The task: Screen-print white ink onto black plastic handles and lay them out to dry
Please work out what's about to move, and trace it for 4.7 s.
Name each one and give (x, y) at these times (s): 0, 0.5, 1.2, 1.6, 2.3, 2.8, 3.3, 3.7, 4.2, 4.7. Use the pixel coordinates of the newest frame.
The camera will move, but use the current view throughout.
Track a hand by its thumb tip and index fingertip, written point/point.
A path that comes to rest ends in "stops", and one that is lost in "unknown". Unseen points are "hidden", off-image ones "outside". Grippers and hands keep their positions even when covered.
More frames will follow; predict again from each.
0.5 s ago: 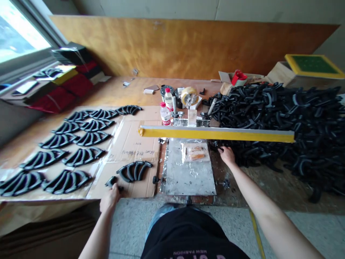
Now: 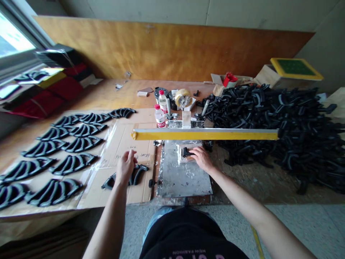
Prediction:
hinged screen-printing frame: (204, 134) (191, 163) (205, 128) stops
small squeegee: (187, 119) (187, 119) (188, 149) (187, 145) (188, 118) stops
bunch of black plastic handles: (134, 175) (134, 175) (134, 175) (134, 175) (134, 175) (134, 175) (120, 177) (115, 173) (118, 170) (126, 129)
black plastic handle: (188, 153) hidden hidden hidden (189, 152) (126, 190) (99, 191) (96, 182) (97, 180) hidden
left hand: (132, 152)/(136, 155) (156, 154)/(162, 152) (165, 165)/(164, 161) (165, 165)/(162, 160) (157, 142)/(160, 140) (119, 186)/(129, 193) (106, 189)/(109, 199) (102, 182)/(104, 191) (101, 181)/(105, 189) (110, 167)/(114, 167)

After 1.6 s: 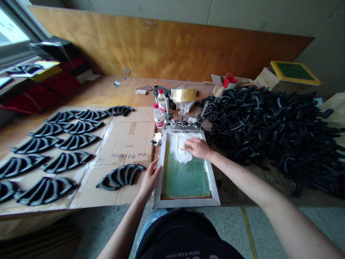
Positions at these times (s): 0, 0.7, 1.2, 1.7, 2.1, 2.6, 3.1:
small squeegee: (185, 146) (186, 119) stops
bunch of black plastic handles: (123, 176) (123, 176) (123, 176) (114, 177) (109, 172) (111, 169) (122, 127)
black plastic handle: hidden (187, 153) (121, 191) (94, 190) (91, 181) (91, 179) hidden
left hand: (162, 166)/(160, 160) (154, 143)/(158, 140) (114, 187)/(124, 193) (101, 189)/(103, 199) (96, 182)/(99, 190) (96, 180)/(99, 188) (106, 166)/(110, 166)
right hand: (185, 150)/(182, 147) (193, 155)/(191, 153) (134, 190)/(131, 185) (121, 183)/(123, 176) (108, 183)/(108, 173) (104, 184)/(106, 177) (112, 133)/(117, 130)

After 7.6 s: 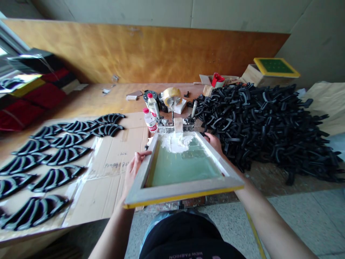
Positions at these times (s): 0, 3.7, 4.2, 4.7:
hinged screen-printing frame: (181, 162) (182, 155) (182, 151) (182, 160)
left hand: (141, 153)/(151, 155) (137, 147)/(150, 148) (137, 144)/(150, 144) (142, 154)/(152, 154)
right hand: (203, 136)/(201, 131) (195, 145)/(191, 143) unknown

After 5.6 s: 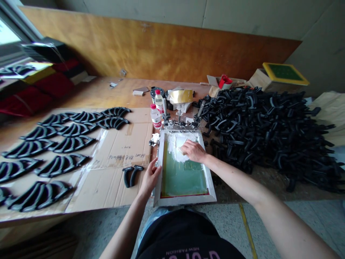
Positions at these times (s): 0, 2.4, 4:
hinged screen-printing frame: (184, 165) (189, 156) (193, 134)
small squeegee: (183, 149) (185, 122) (185, 122)
left hand: (162, 166)/(159, 159) (148, 145)/(158, 147) (145, 132)/(155, 128)
right hand: (186, 153)/(185, 154) (204, 139)/(202, 140) unknown

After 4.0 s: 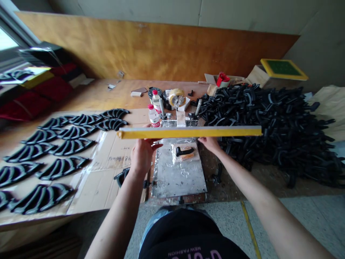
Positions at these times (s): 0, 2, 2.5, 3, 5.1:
hinged screen-printing frame: (189, 132) (188, 150) (188, 151) (187, 131) (187, 131)
small squeegee: (181, 119) (181, 119) (181, 119) (179, 137) (180, 117)
left hand: (140, 132)/(151, 128) (141, 143)/(153, 143) (143, 144)/(153, 145) (160, 166)/(158, 160) unknown

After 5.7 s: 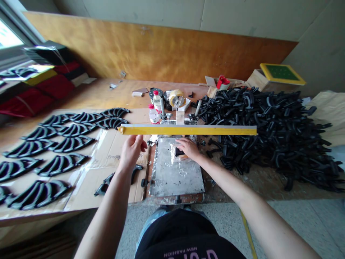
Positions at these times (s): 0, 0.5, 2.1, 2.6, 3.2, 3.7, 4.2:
hinged screen-printing frame: (187, 130) (182, 165) (191, 133) (217, 125) stops
black plastic handle: (180, 152) hidden (184, 151) (149, 170) (98, 202) (93, 190) (91, 185)
bunch of black plastic handles: (114, 180) (114, 180) (114, 180) (114, 180) (106, 183) (100, 177) (98, 175)
left hand: (143, 134)/(147, 138) (150, 158)/(155, 155) (141, 128)/(151, 125) (148, 171)/(157, 175) (97, 200)/(105, 208) (96, 190)/(96, 190) (103, 183)/(105, 179)

